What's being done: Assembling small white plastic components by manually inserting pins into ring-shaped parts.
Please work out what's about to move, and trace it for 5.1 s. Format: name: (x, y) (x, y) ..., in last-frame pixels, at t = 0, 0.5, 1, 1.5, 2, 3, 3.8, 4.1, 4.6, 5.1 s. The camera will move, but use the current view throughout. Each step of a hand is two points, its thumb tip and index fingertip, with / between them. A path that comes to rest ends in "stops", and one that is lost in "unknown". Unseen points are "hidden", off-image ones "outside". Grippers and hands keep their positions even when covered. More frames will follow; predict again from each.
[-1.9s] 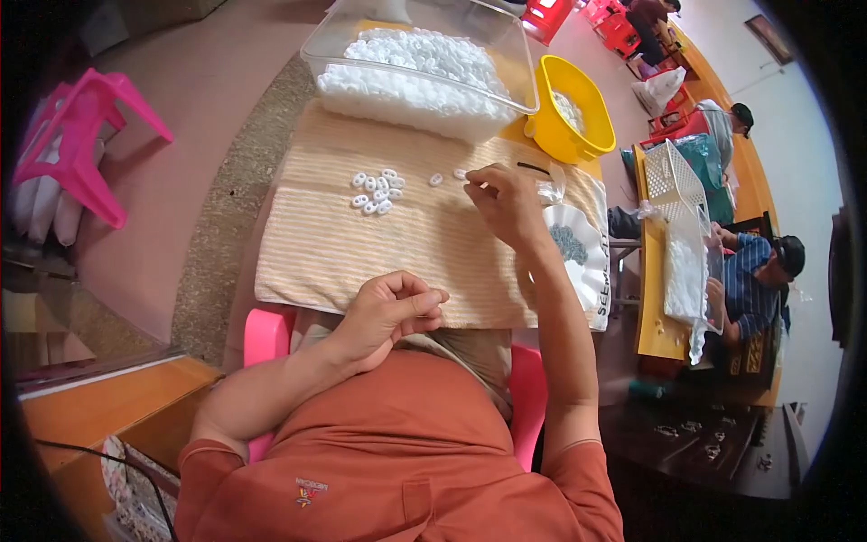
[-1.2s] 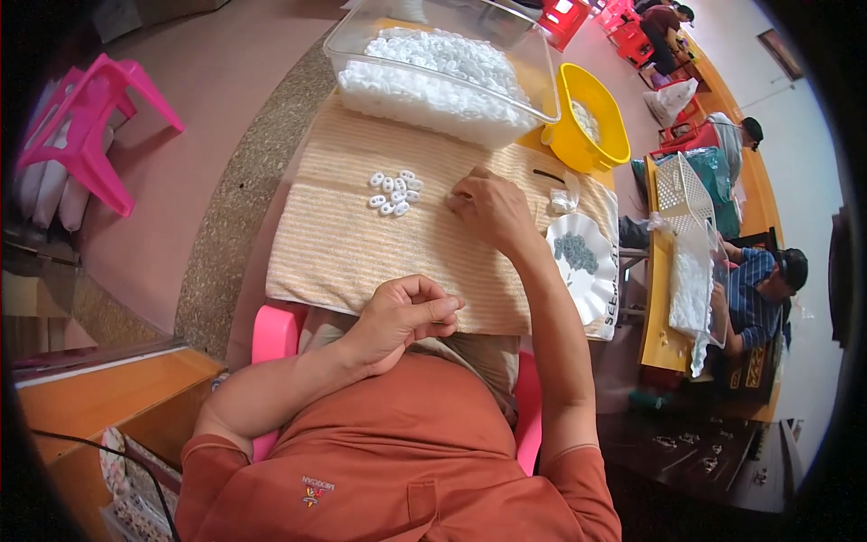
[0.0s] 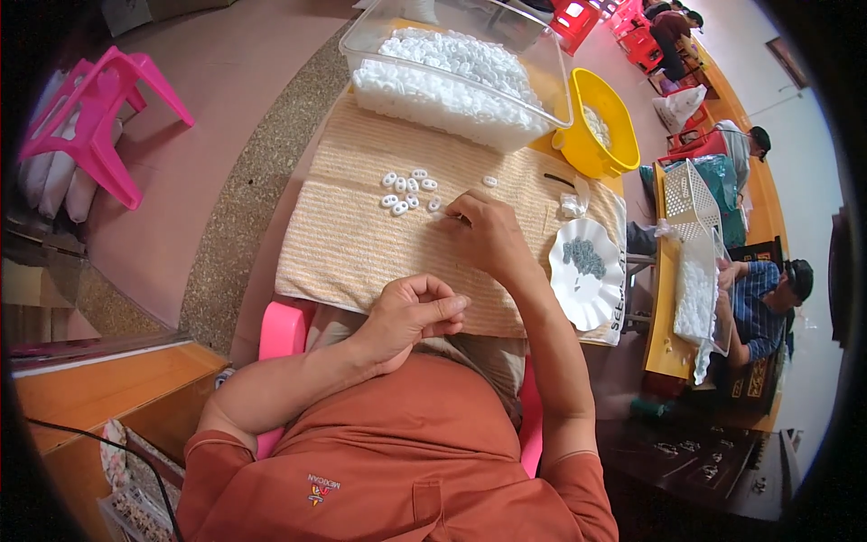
right hand: (451, 222)/(454, 213) (478, 231)/(468, 218) (486, 218)/(484, 209) (476, 216)/(475, 205) (469, 213)/(473, 206) (413, 210)/(415, 200) (426, 216)/(424, 209) (432, 205)/(426, 193) (434, 211)/(423, 196) (404, 184)/(392, 173)

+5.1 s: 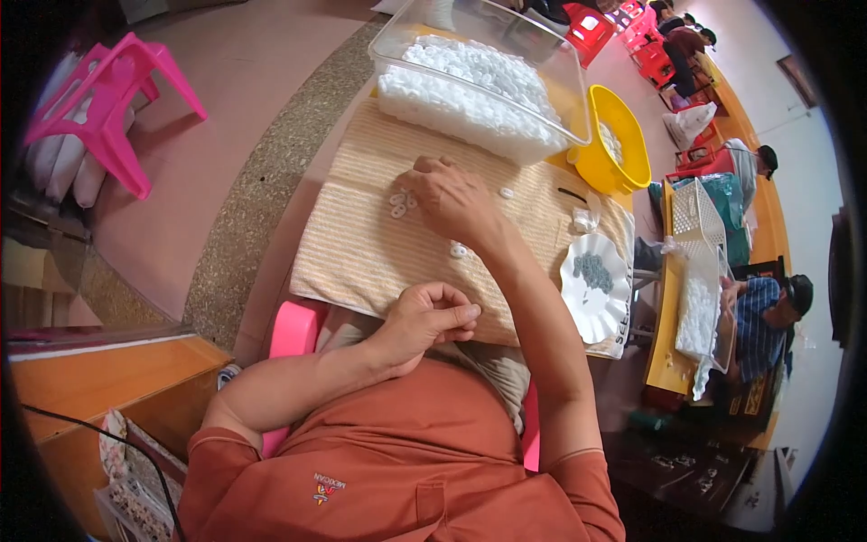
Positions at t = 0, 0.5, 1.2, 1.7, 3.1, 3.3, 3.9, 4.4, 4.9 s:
white oval plastic ring: (507, 192) (507, 192) (507, 192) (507, 192) (497, 210) hidden hidden hidden hidden
right hand: (423, 191)/(411, 179) (414, 202)/(408, 193) (448, 216)/(448, 205) (508, 227)/(507, 211) (511, 219)/(498, 202) (502, 235)/(492, 221) (477, 236)/(481, 209) (413, 231)/(414, 195) (398, 216)/(387, 198)

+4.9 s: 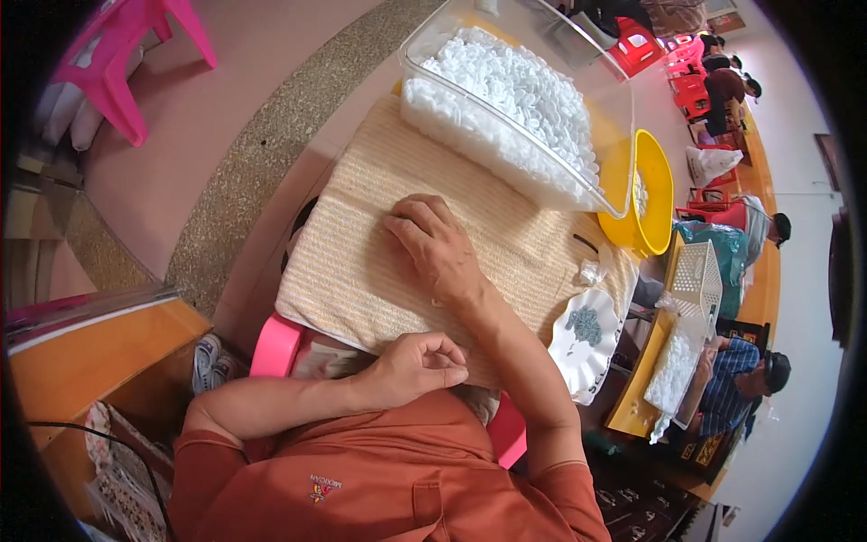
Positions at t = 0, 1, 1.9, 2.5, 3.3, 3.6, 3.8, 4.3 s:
handful of white plastic rings: hidden hidden (529, 101) (522, 166) (507, 258) (501, 260) (501, 263) (502, 271)
right hand: (399, 242)/(390, 223) (464, 97)/(456, 62) (510, 103)/(523, 104) (559, 157)/(570, 155) (491, 263)/(502, 250) (494, 274)/(505, 252) (495, 281)/(506, 258) (497, 295)/(508, 270)

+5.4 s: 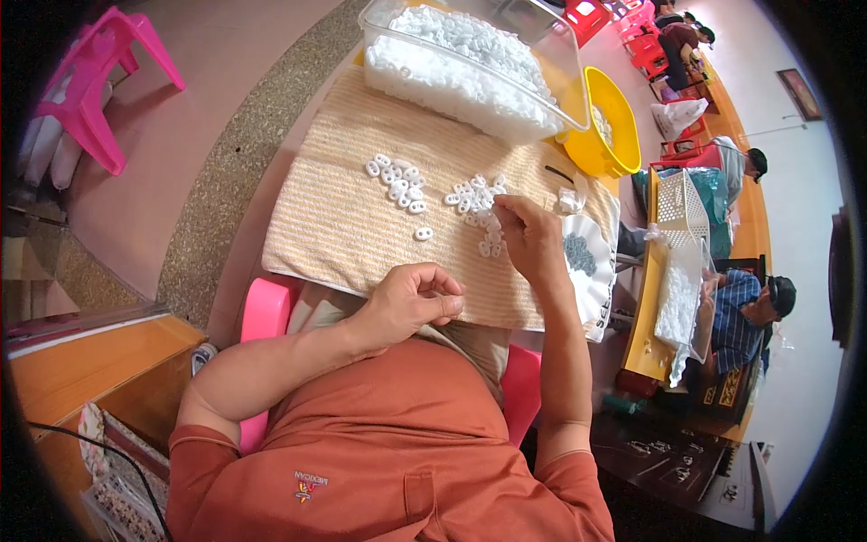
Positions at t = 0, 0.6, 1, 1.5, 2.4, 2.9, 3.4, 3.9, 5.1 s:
right hand: (501, 211)/(501, 202) (458, 201)/(453, 193) (448, 202)/(445, 193) (453, 200)/(457, 183) (484, 252)/(497, 230) (484, 250)/(491, 237) (489, 247)/(492, 234) (484, 237)/(486, 226) (478, 201)/(479, 191)

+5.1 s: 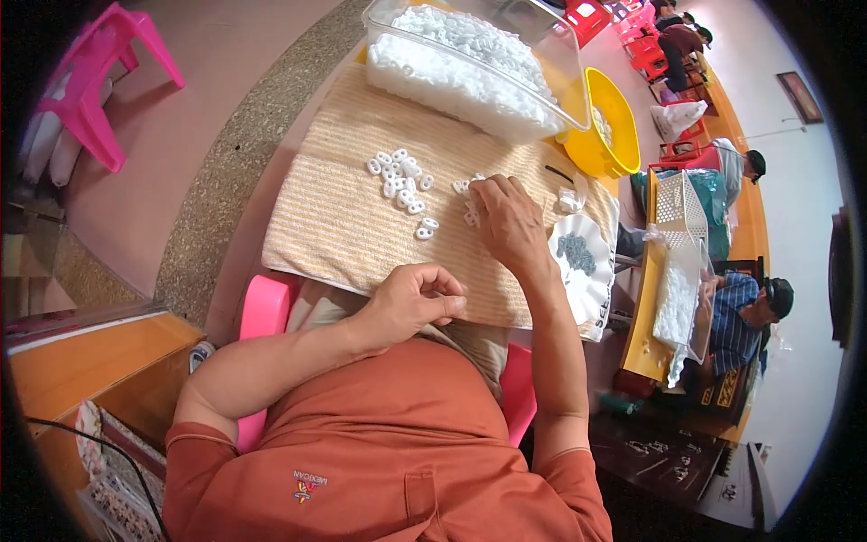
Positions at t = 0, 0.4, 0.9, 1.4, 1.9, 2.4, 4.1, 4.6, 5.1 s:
right hand: (478, 200)/(479, 190) (455, 203)/(455, 188) (478, 219)/(480, 202) (464, 198)/(461, 183) (492, 188)/(489, 177) (484, 190)/(484, 176) (495, 191)/(486, 181) stops

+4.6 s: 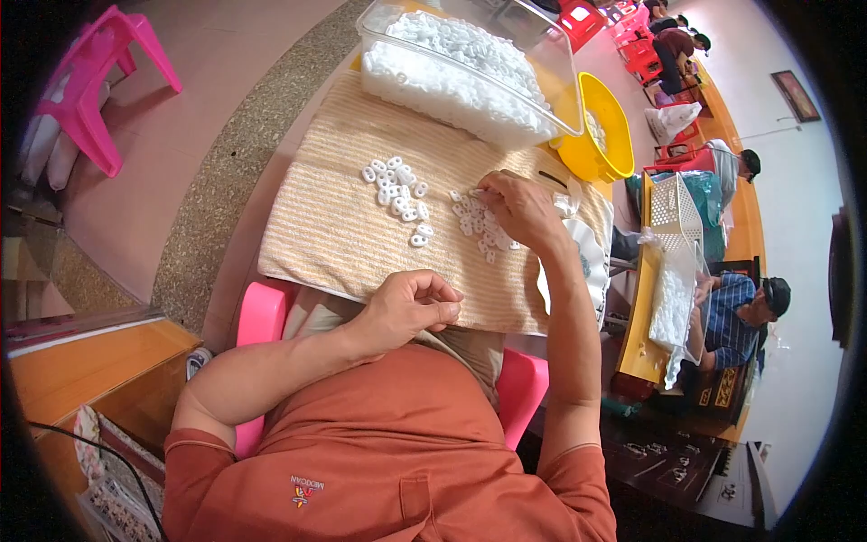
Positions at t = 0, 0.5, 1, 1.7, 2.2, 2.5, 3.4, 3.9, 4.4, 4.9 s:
right hand: (489, 196)/(487, 191) (492, 192)/(487, 187) (480, 198)/(481, 197) (428, 183)/(425, 167) (496, 225)/(497, 206) (493, 224)/(492, 214) (508, 215)/(507, 207) (508, 204)/(508, 198) (435, 193)/(432, 181) (496, 221)/(493, 211)

